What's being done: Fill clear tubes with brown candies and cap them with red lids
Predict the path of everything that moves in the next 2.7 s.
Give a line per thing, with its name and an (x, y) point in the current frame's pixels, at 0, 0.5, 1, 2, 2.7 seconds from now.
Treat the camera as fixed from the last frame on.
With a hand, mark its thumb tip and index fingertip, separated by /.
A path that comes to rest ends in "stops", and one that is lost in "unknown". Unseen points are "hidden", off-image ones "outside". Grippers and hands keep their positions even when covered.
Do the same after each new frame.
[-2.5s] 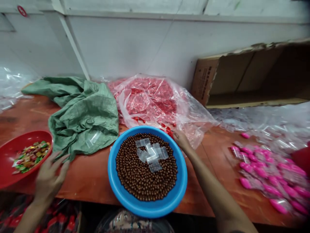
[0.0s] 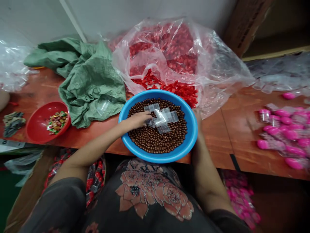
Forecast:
clear plastic tube: (151, 122) (142, 126) (149, 134) (164, 136) (157, 132)
red lid: hidden hidden hidden (208, 117) (178, 119)
left hand: (146, 125)/(153, 120) (142, 133)/(145, 125) (147, 135)/(148, 132) (160, 140)/(164, 136) (155, 138)/(158, 130)

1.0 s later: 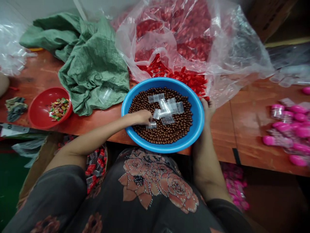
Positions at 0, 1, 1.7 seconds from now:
clear plastic tube: (152, 124) (167, 127) (161, 122)
red lid: hidden (218, 108) (185, 109)
left hand: (149, 125)/(151, 123) (163, 131)/(168, 127) (159, 128)/(163, 120)

